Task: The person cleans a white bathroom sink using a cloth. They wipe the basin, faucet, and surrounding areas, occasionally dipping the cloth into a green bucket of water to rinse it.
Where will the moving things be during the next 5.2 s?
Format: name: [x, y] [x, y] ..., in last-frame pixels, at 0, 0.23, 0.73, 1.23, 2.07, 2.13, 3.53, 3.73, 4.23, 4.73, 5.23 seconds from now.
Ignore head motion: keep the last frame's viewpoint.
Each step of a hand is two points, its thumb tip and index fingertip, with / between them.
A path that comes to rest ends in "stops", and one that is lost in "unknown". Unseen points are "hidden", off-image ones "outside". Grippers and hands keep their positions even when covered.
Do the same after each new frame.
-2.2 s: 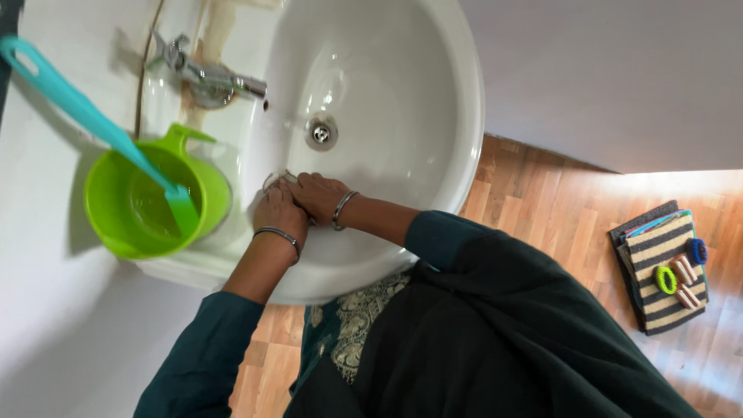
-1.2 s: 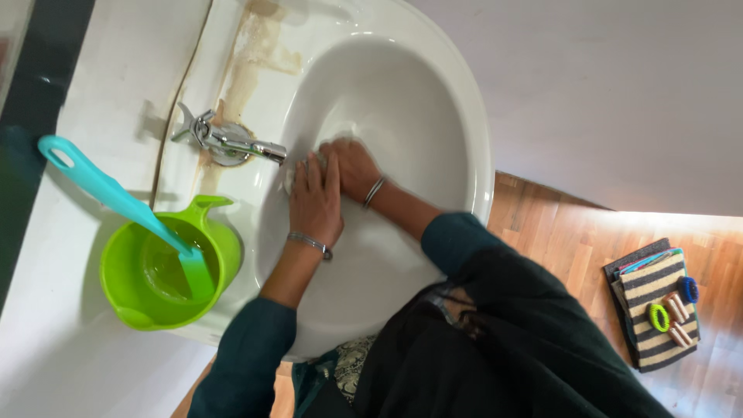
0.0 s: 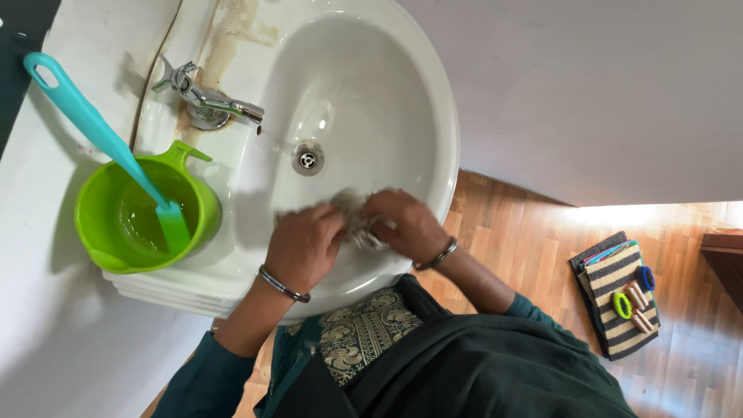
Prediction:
beige striped cleaning cloth: [353, 218] [372, 172] [318, 174] [340, 124] [338, 205] [338, 216] [256, 36] [304, 24] [295, 34] outside outside
left hand: [337, 238]/[338, 230] [315, 174]/[320, 163] [308, 216]/[301, 188] [360, 179]/[345, 144] [362, 261]/[347, 256] [358, 266]/[340, 279] outside [296, 29]/outside [287, 27]/outside outside [341, 12]/outside
right hand: [374, 226]/[367, 209] [413, 170]/[402, 145] [350, 199]/[341, 168] [361, 174]/[351, 147] [360, 266]/[361, 246] [369, 266]/[364, 261] outside outside outside outside outside

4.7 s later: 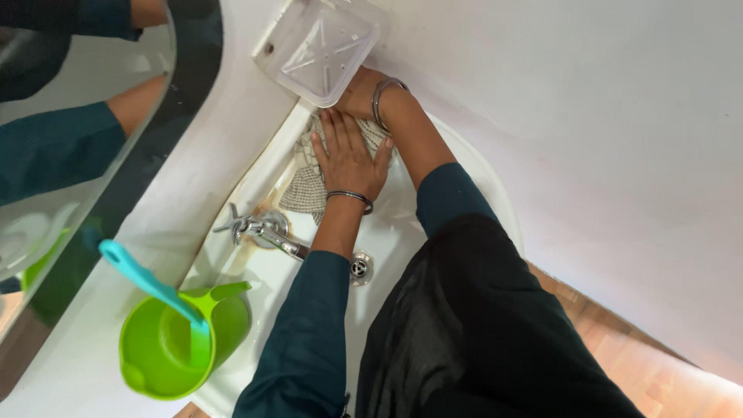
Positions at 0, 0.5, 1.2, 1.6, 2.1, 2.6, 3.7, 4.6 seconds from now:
beige striped cleaning cloth: [318, 168] [318, 153] [435, 288] [388, 394] outside [194, 410] outside [411, 272]
left hand: [389, 143]/[341, 113] [388, 179]/[377, 145] [491, 361]/[484, 313] outside outside outside outside [455, 304]/[432, 249]
right hand: [323, 104]/[327, 94] [369, 129]/[381, 95] [490, 297]/[500, 265] outside/[462, 390] outside outside/[176, 417] outside [415, 253]/[416, 220]

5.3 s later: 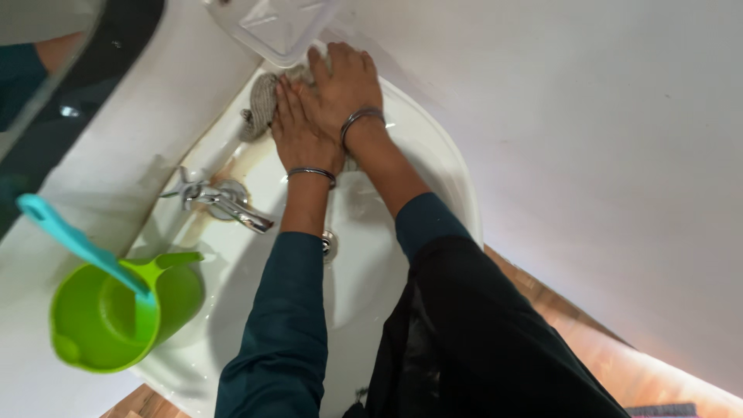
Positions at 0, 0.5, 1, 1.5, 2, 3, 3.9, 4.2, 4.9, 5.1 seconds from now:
beige striped cleaning cloth: [279, 95] [259, 154] [344, 217] [293, 417] [343, 236] outside [270, 327] outside outside [151, 411]
left hand: [349, 112]/[296, 78] [310, 186]/[274, 151] [383, 235]/[374, 211] outside [368, 271]/[362, 241] outside [287, 374]/[276, 347] outside outside outside
right hand: [293, 86]/[311, 50] [285, 163]/[273, 128] [382, 249]/[377, 207] outside [384, 263]/[363, 225] outside/[295, 400] [302, 362]/[292, 328] outside/[345, 410] outside outside

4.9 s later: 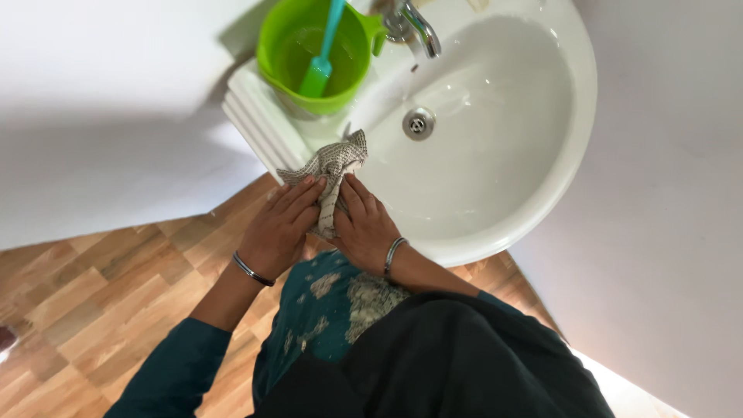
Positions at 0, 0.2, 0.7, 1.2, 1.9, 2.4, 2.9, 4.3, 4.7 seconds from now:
beige striped cleaning cloth: [331, 170] [313, 140] [254, 75] [258, 142] [427, 263] [379, 240] [486, 192] [496, 176] [524, 170]
left hand: [309, 226]/[318, 208] [282, 193]/[292, 177] [232, 129]/[229, 96] [280, 184]/[275, 150] [302, 407]/[327, 387] outside [320, 403]/[347, 394] [498, 220]/[496, 193] [516, 210]/[525, 181]
right hand: [330, 236]/[337, 202] [314, 201]/[312, 175] [250, 132]/[238, 96] [279, 181]/[261, 148] [450, 265]/[466, 227] [424, 239]/[440, 222] [528, 196]/[566, 185] [527, 187]/[553, 175] [530, 196]/[551, 183]

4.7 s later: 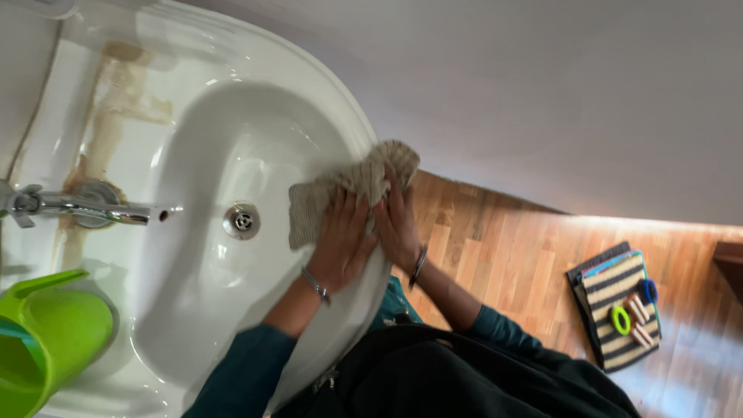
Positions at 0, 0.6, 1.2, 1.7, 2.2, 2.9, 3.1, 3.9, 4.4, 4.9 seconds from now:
beige striped cleaning cloth: [354, 186] [239, 39] [150, 68] [121, 48] [148, 33] [142, 20] [191, 20] [360, 154] [347, 254] [226, 347]
left hand: [376, 235]/[364, 194] [299, 35]/[278, 0] outside [186, 82]/[133, 67] [203, 70]/[159, 42] outside [269, 40]/outside [390, 232]/[400, 177] [345, 345]/[358, 307] [207, 392]/[214, 385]
right hand: [381, 202]/[389, 168] [282, 3]/[281, 2] outside [158, 80]/[127, 57] [178, 38]/outside outside [247, 1]/outside [380, 193]/[378, 170] [353, 296]/[365, 271] [234, 388]/[260, 377]

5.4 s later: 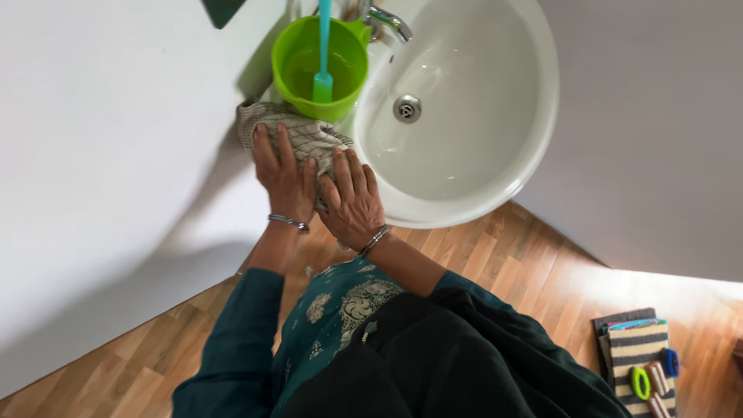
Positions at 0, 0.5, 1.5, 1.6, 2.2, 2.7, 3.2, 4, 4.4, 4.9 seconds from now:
beige striped cleaning cloth: [302, 139] [294, 119] [388, 153] [386, 150] [426, 33] [449, 41] [434, 170] [524, 21] [533, 50] [537, 98]
left hand: [312, 161]/[282, 130] [299, 143]/[275, 112] [392, 165]/[366, 153] [375, 155]/[363, 143] [415, 55]/[423, 28] [446, 68]/[441, 42] [434, 189]/[422, 175] [515, 50]/outside [519, 79]/[549, 31] [507, 137]/[552, 111]
right hand: [320, 206]/[324, 174] [305, 187]/[309, 151] [397, 198]/[399, 186] [384, 180]/[377, 164] [393, 90]/[414, 49] [456, 84]/[448, 52] [461, 191]/[440, 178] [527, 63]/[526, 23] [527, 86]/[543, 45] [504, 146]/[535, 128]

